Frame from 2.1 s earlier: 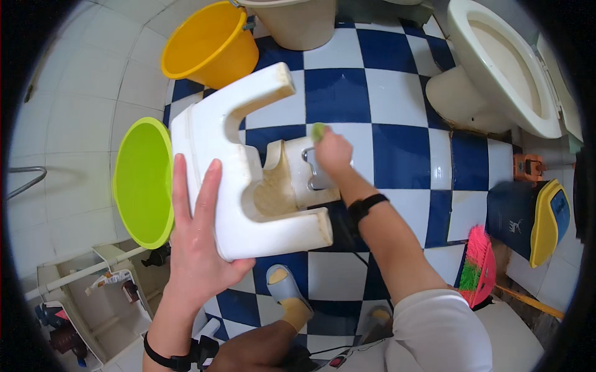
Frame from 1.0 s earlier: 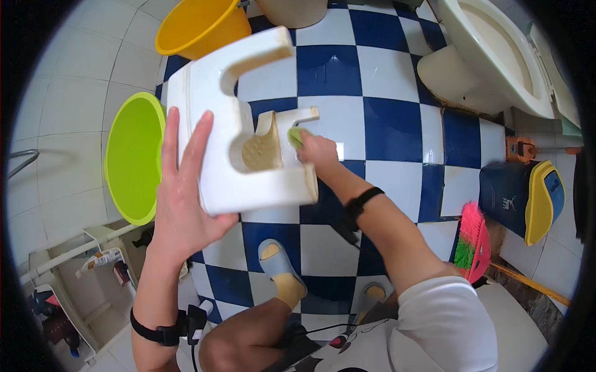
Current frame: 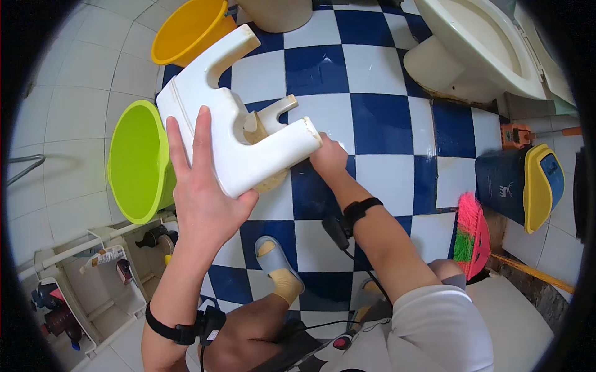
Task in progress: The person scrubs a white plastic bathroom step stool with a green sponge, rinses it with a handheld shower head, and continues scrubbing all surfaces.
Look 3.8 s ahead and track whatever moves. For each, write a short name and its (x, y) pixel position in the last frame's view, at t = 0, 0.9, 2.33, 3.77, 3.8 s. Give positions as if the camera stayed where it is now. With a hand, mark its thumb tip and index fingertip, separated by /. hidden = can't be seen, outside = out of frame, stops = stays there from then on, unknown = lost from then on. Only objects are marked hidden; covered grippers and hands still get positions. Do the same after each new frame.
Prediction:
white plastic step stool: (235, 135) (230, 126) (250, 198) (210, 215) (211, 215)
green scrub brush: (296, 167) (303, 165) (314, 172) (282, 175) (291, 175)
left hand: (242, 186)/(207, 106) (189, 142)/(167, 75) (254, 245)/(192, 151) (201, 252)/(150, 204) (201, 253)/(150, 204)
right hand: (309, 152)/(311, 149) (304, 180)/(305, 159) (317, 183)/(322, 167) (276, 164)/(286, 165) (280, 163)/(288, 165)

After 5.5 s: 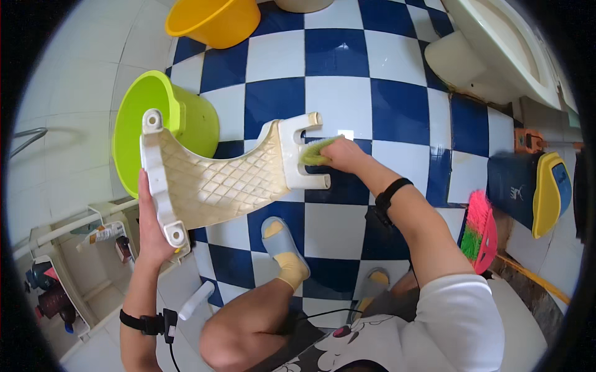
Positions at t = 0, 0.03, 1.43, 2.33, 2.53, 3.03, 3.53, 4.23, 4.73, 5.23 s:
white plastic step stool: (225, 184) (226, 184) (220, 183) (251, 147) (248, 149) (247, 149) (259, 161) (252, 137) (250, 146) (247, 147)
green scrub brush: (319, 152) (320, 151) (293, 149) (316, 133) (322, 119) (327, 105) (347, 131) (363, 113) (350, 95) (343, 89)
left hand: (172, 220)/(142, 173) (171, 220)/(142, 173) (198, 219)/(162, 165) (252, 221)/(259, 159) (254, 224)/(259, 158) (253, 225)/(246, 155) (280, 248)/(227, 122) (222, 228)/(161, 170) (231, 238)/(168, 199) (234, 238)/(182, 207)
right hand: (321, 163)/(329, 158) (322, 163)/(331, 158) (295, 161)/(302, 149) (311, 139)/(322, 132) (316, 125)/(329, 119) (322, 118)/(333, 113) (343, 130)/(355, 126) (355, 122)/(367, 117) (344, 96)/(357, 92) (336, 92)/(357, 91)

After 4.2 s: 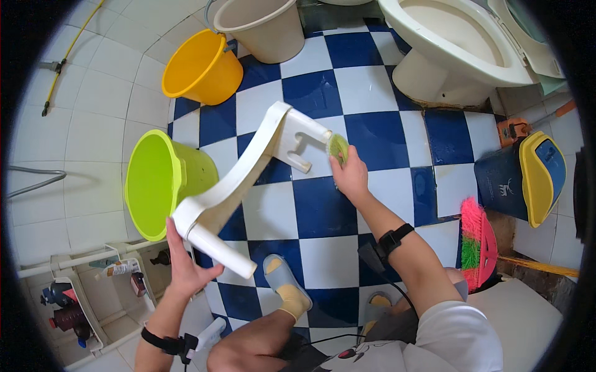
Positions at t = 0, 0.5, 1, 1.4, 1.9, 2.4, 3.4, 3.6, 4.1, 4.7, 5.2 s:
white plastic step stool: (237, 186) (242, 193) (238, 194) (238, 191) (244, 201) (235, 208) (254, 191) (252, 192) (251, 198) (301, 160) (305, 162)
green scrub brush: (338, 151) (322, 137) (314, 132) (319, 139) (315, 147) (307, 166) (333, 182) (319, 176) (339, 188) (321, 180) (327, 180)
left hand: (220, 263)/(167, 215) (232, 273)/(176, 240) (234, 273)/(187, 246) (230, 270)/(186, 242) (231, 271)/(187, 247) (212, 231)/(208, 201) (256, 160)/(264, 143) (258, 159)/(264, 140) (244, 161)/(252, 139) (302, 162)/(302, 135) (303, 158)/(304, 135)
right hand: (332, 160)/(343, 153) (316, 138)/(330, 132) (307, 137)/(328, 132) (315, 143)/(332, 135) (302, 146)/(321, 139) (300, 168)/(319, 161) (315, 177)/(329, 167) (311, 172)/(327, 171) (337, 196)/(349, 190) (324, 185)/(331, 177) (330, 190)/(338, 180)

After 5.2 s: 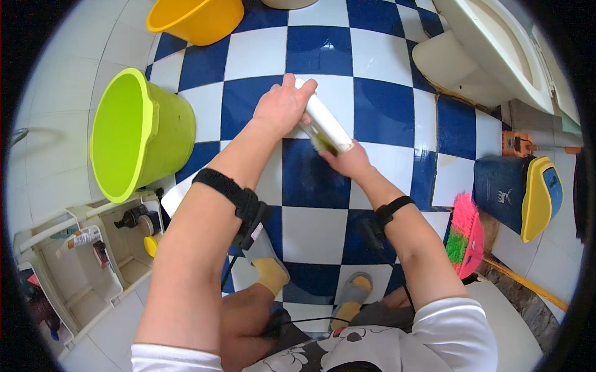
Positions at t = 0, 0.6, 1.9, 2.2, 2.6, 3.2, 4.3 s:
white plastic step stool: (305, 119) (244, 151) (265, 162) (266, 165) (273, 171) (276, 178) (307, 179)
green scrub brush: (322, 143) (358, 148) (325, 110) (295, 118) (304, 92) (299, 137) (343, 152)
left hand: (303, 115)/(310, 88) (305, 114)/(310, 88) (281, 87)/(260, 67) (262, 90)/(242, 75) (252, 97)/(231, 84) (244, 105)/(223, 92) (256, 159)/(245, 132)
right hand: (325, 155)/(334, 145) (349, 160)/(358, 147) (311, 109)/(325, 108) (284, 120)/(298, 110) (289, 91)/(307, 86) (307, 147)/(308, 131) (347, 170)/(355, 143)

